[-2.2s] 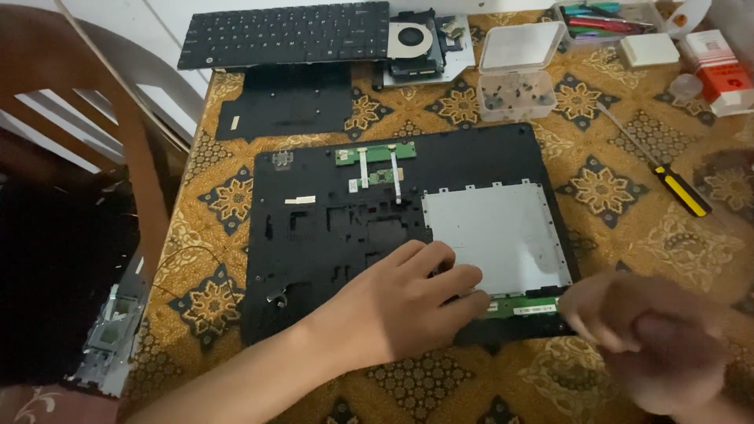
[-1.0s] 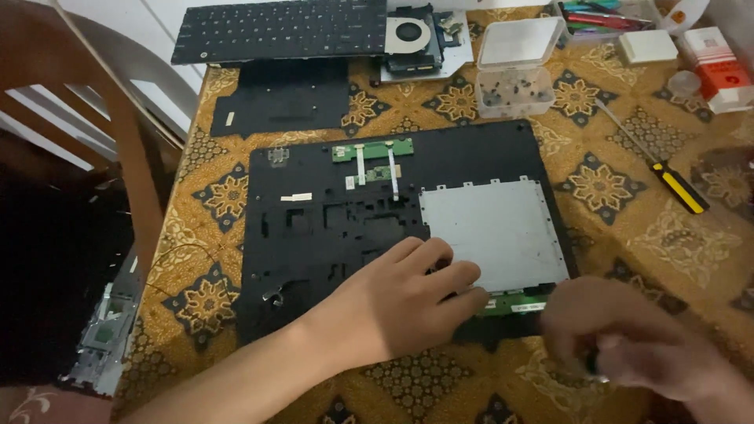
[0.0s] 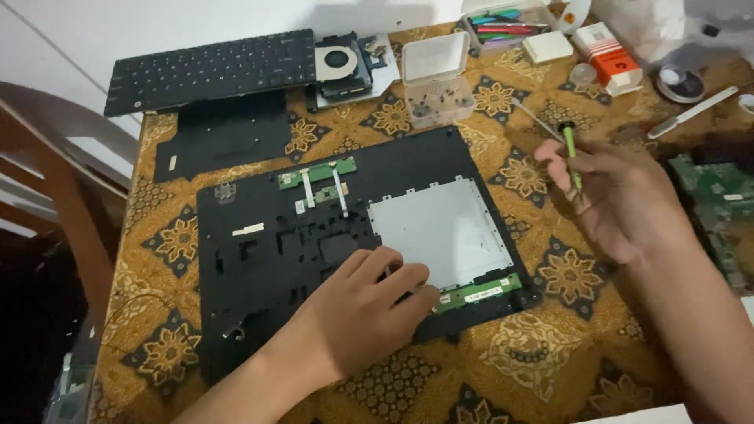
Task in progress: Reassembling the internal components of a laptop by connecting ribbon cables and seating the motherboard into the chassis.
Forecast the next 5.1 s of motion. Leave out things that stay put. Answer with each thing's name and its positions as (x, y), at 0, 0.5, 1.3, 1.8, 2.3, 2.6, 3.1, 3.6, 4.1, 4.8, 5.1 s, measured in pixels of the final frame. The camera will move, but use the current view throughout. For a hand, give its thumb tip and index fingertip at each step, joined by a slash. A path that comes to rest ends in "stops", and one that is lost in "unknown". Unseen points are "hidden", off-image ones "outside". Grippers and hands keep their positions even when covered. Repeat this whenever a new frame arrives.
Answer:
small green screwdriver: (571, 157) (541, 115) (512, 87) stops
long screwdriver with red and clear handle: hidden hidden hidden hidden hidden hidden hidden (622, 187) (689, 157) (685, 174) (701, 173)
left hand: (419, 302)/(428, 302) (422, 301)/(428, 302) (419, 306)/(422, 299) (418, 308)/(427, 302) (419, 311)/(429, 304) (422, 312)/(430, 302) (414, 308)/(428, 301) (422, 311)/(425, 307) (432, 311)/(437, 306) (426, 309)/(438, 301) (426, 308)/(434, 303)
right hand: (569, 163)/(551, 146) (547, 128)/(536, 129) (584, 92)/(588, 86) (688, 135)/(660, 124) (636, 148)/(615, 129) (616, 132)/(605, 121) (722, 41)/(719, 28) (677, 147)/(705, 99) (680, 115)/outside (641, 144)/(636, 222) (669, 147)/(633, 220)

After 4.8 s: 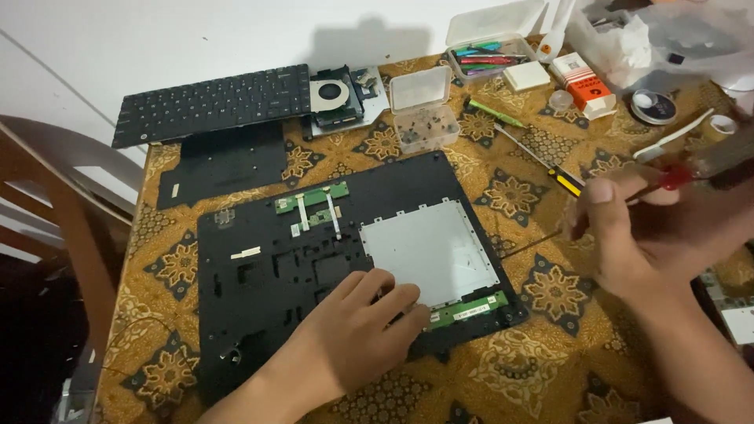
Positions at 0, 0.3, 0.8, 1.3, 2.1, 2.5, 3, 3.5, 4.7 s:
long screwdriver with red and clear handle: (636, 197) (647, 196) (623, 212) (622, 251) (619, 250) (617, 254) (623, 253) (625, 254) (631, 258)
right hand: (595, 170)/(599, 240) (616, 174)/(595, 239) (651, 179)/(582, 226) (612, 235)/(610, 254) (623, 248)/(609, 239) (624, 237)/(612, 245) (640, 246)/(611, 245) (646, 251)/(610, 246) (635, 218)/(617, 256)

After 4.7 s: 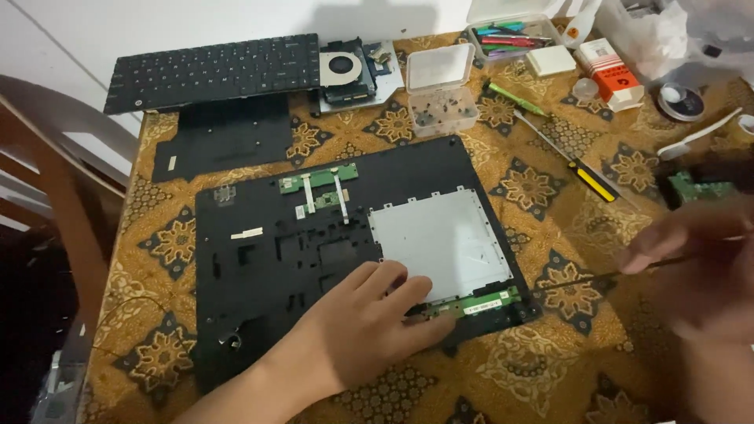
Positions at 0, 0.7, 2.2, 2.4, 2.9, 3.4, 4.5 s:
long screwdriver with red and clear handle: (662, 263) (660, 279) (659, 256) (661, 264) (663, 258) (664, 268) (646, 287)
right hand: (671, 220)/(646, 259) (667, 257)/(647, 270) (676, 257)/(686, 224) (729, 229)/(725, 229) (724, 195)/(694, 246) (647, 266)/(693, 257) outside

